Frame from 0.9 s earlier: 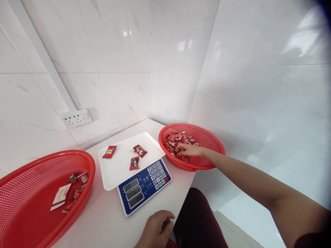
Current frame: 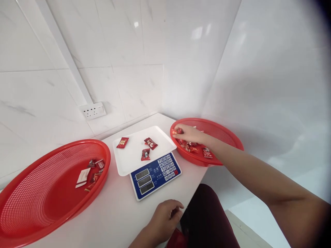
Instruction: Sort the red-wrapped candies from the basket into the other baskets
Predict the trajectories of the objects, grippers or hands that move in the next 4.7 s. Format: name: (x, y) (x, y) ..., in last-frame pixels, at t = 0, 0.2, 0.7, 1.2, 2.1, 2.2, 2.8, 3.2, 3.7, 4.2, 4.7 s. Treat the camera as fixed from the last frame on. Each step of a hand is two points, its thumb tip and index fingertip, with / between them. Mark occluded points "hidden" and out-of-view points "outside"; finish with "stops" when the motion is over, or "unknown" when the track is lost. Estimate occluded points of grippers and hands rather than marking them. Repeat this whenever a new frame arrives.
red candy packet with gold label: (123, 143) (123, 143) (123, 143) (123, 143) (123, 143) (123, 143) (123, 143) (123, 143) (123, 143) (124, 141) (131, 142)
long red candy packet: hidden hidden (143, 146) (143, 146) hidden hidden (140, 140) (175, 189) (181, 197) (175, 196) (175, 195)
left hand: (180, 213)/(185, 210) (180, 213)/(185, 211) (179, 213)/(185, 210) (181, 216)/(187, 211) (152, 152)/(147, 140) (152, 151)/(147, 139) (141, 143)/(140, 142) (175, 189)/(176, 189) (179, 199)/(182, 197) (130, 141)/(124, 138) (154, 142)/(149, 137)
right hand: (173, 136)/(175, 134) (152, 145)/(153, 139) (150, 139)/(150, 130) (180, 181)/(178, 179) (174, 187)/(178, 194) (174, 187)/(178, 194) (176, 188)/(179, 195) (177, 204)/(172, 194) (175, 201)/(178, 204) (173, 200)/(173, 200) (173, 200)/(173, 199)

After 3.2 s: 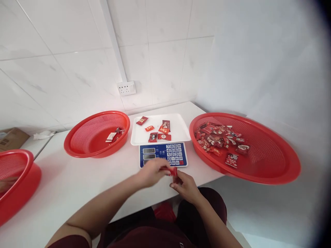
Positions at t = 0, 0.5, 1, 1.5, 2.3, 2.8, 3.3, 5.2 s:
red candy packet with gold label: (142, 121) (142, 121) (142, 118) (148, 121) (157, 125) stops
long red candy packet: (172, 172) (175, 180) (172, 178) (171, 177) (173, 178) (164, 180) (163, 178) hidden
left hand: (169, 170)/(170, 171) (171, 180)/(175, 180) (146, 119)/(143, 115) (167, 125)/(165, 120) (158, 165)/(161, 157) (162, 178)/(164, 176) (159, 174)/(162, 177) (68, 139)/(48, 137)
right hand: (169, 183)/(169, 174) (168, 181)/(171, 184) (167, 179)/(168, 180) (167, 179)/(168, 179) (168, 179)/(169, 181) (159, 183)/(164, 187) (158, 179)/(163, 185) (169, 175)/(168, 180)

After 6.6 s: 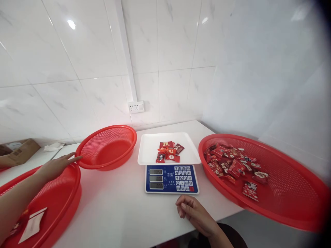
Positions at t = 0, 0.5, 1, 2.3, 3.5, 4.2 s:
red plastic basket: (107, 147) (104, 149) (108, 152) (105, 154) stops
red candy packet with gold label: (165, 145) (165, 145) (165, 145) (137, 133) (116, 150) (116, 150)
left hand: (62, 165)/(82, 158) (77, 149)/(79, 145) (126, 156)/(126, 154) (141, 132)/(140, 131) (163, 144)/(158, 146) (173, 148)/(170, 140)
right hand: (181, 204)/(178, 206) (182, 203)/(177, 203) (181, 202)/(177, 201) (182, 201)/(176, 199) (182, 200)/(176, 196) (183, 200)/(177, 196)

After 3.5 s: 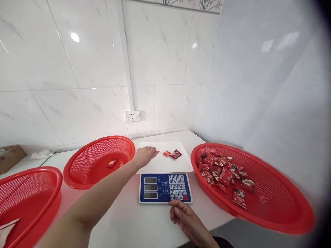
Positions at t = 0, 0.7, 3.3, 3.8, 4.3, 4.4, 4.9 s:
left hand: (157, 152)/(153, 154) (167, 156)/(164, 148) unknown
right hand: (176, 208)/(170, 205) (176, 208)/(170, 204) (175, 205)/(172, 201) (215, 169)/(212, 165) unknown

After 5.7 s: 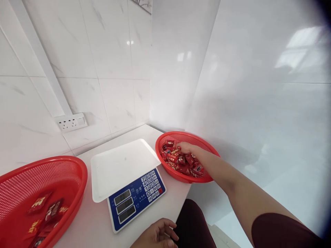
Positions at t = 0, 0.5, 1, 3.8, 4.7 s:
bunch of red candy packets: hidden (179, 138) (136, 154) (133, 161) (133, 161)
bunch of red patterned candy packets: hidden hidden hidden (176, 163) (163, 220)
left hand: (174, 244)/(177, 229) (174, 243)/(177, 229) (175, 247)/(176, 230) (173, 247)/(176, 231) (161, 213)/(164, 219)

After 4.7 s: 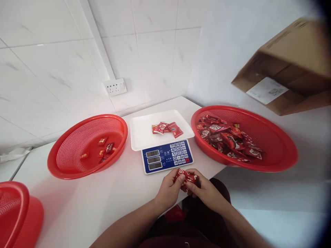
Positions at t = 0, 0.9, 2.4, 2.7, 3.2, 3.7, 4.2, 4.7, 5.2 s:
bunch of red patterned candy packets: (186, 179) (164, 135) (164, 131) stops
dark red candy packet with white picture: hidden hidden hidden hidden (217, 126) (217, 127) (197, 115) (178, 132) (178, 132)
left hand: (186, 174)/(188, 179) (165, 134)/(162, 122) (183, 204)/(180, 178) (178, 200)/(181, 186) (177, 197)/(182, 188) (177, 198)/(182, 189) (177, 199)/(182, 189) stops
right hand: (185, 180)/(184, 177) (187, 178)/(183, 173) (197, 183)/(190, 175) (226, 146)/(221, 141) (230, 135)/(223, 129) (220, 135)/(223, 137) (203, 113)/(205, 117) (183, 147)/(180, 144) (188, 164)/(186, 164)

